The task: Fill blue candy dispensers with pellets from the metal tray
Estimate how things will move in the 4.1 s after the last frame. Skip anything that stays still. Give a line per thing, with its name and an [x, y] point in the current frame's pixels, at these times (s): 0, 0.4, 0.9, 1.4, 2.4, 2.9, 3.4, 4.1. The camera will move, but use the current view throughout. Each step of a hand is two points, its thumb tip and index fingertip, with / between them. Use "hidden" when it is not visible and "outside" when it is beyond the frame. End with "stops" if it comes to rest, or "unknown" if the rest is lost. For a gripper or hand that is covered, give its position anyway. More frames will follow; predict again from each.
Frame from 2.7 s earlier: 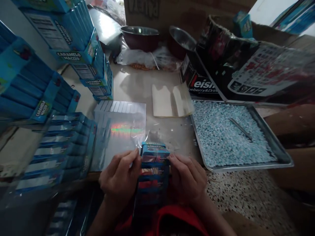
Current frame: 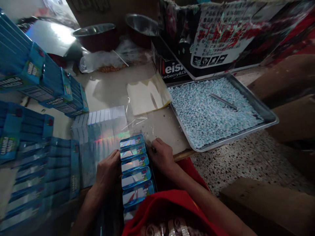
blue candy dispenser pack: [136, 174] [134, 172] [133, 170] [138, 178] [140, 175] [137, 181] [141, 183] [138, 173]
clear plastic sleeve: [134, 132] [133, 131] [133, 133] [136, 142] [138, 148] [137, 164] [142, 179] [138, 175]
left hand: [122, 158]/[123, 161] [125, 154]/[124, 153] [126, 154]/[122, 161] [126, 166]/[126, 172] [124, 171]/[123, 171] [123, 192]/[125, 196] [129, 231]/[132, 221] [141, 205]/[142, 191]
right hand: [152, 147]/[152, 150] [150, 146]/[151, 146] [151, 145]/[152, 149] [155, 159]/[156, 164] [156, 161]/[156, 164] [163, 184]/[165, 192] [172, 209]/[177, 213] [158, 197]/[150, 174]

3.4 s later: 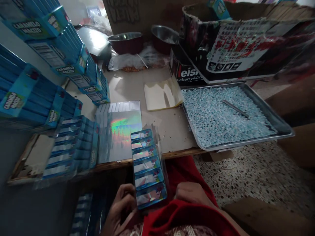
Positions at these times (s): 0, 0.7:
blue candy dispenser pack: [148, 168] [147, 157]
clear plastic sleeve: [149, 165] [147, 159]
left hand: [135, 204]/[136, 198] [147, 184]/[148, 174]
right hand: [173, 196]/[177, 202] [162, 182]/[158, 160]

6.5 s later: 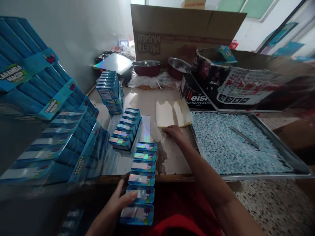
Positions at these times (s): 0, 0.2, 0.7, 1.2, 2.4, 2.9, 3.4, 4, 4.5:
blue candy dispenser pack: [141, 182] [149, 189] [159, 183] [159, 183] [159, 183] [163, 172] [161, 177] [164, 184] [161, 182]
clear plastic sleeve: [160, 134] [170, 132] [191, 107] [175, 125] [158, 145] [162, 141] [160, 143] [164, 144] [162, 145]
left hand: [136, 189]/[131, 175] [147, 206]/[138, 179] [148, 185]/[144, 163] [167, 136]/[164, 134] [145, 155]/[145, 158] [148, 149]/[149, 151] unknown
right hand: [162, 129]/[166, 134] [173, 124]/[173, 127] [187, 105]/[187, 108] [182, 136]/[183, 141] [168, 154]/[165, 155] [173, 150]/[169, 151] [174, 163]/[171, 157] [177, 162]/[175, 163] [176, 160]/[176, 166]

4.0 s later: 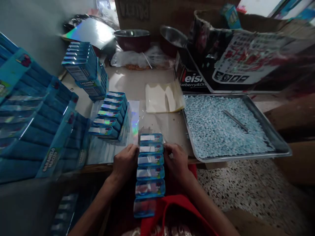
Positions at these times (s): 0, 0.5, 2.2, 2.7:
blue candy dispenser pack: [150, 172] [148, 169] [145, 173] [156, 158]
clear plastic sleeve: [152, 131] [151, 132] [149, 171] [155, 157]
left hand: [137, 151]/[136, 155] [136, 149]/[137, 154] [134, 201]/[138, 202] [152, 191]/[144, 165]
right hand: [165, 150]/[163, 150] [164, 147]/[165, 152] [174, 200]/[177, 206] [162, 187]/[170, 160]

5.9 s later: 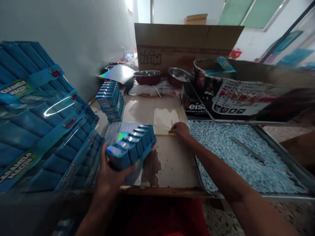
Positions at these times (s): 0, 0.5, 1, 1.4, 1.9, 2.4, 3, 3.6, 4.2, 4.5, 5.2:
blue candy dispenser pack: hidden [152, 190] [154, 199] [154, 199] [156, 196] [154, 194] [151, 195] [150, 188] [150, 184] [151, 183] [153, 179]
clear plastic sleeve: [167, 121] [169, 123] [165, 142] [157, 156] [163, 153] [163, 151] [160, 151] [159, 144] stops
right hand: [170, 131]/[173, 131] [164, 137]/[166, 137] [157, 155]/[158, 152] [151, 155]/[155, 150] [175, 171]/[173, 173] [174, 172]/[171, 173] [173, 178]/[174, 175] [166, 163]/[166, 164] [168, 163]/[168, 161] [168, 156]/[166, 156] [170, 162]/[168, 157]

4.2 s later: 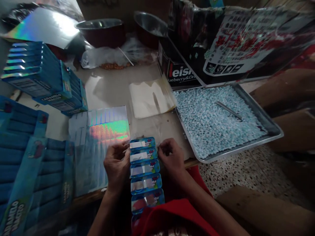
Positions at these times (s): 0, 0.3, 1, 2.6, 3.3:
blue candy dispenser pack: [146, 177] [146, 177] [147, 176] [147, 187] [148, 170]
clear plastic sleeve: [145, 128] [144, 127] [147, 131] [151, 185] [148, 174]
right hand: [160, 148]/[160, 146] [159, 140]/[157, 141] [163, 149]/[159, 145] [181, 224]/[186, 232] [167, 206]/[164, 186]

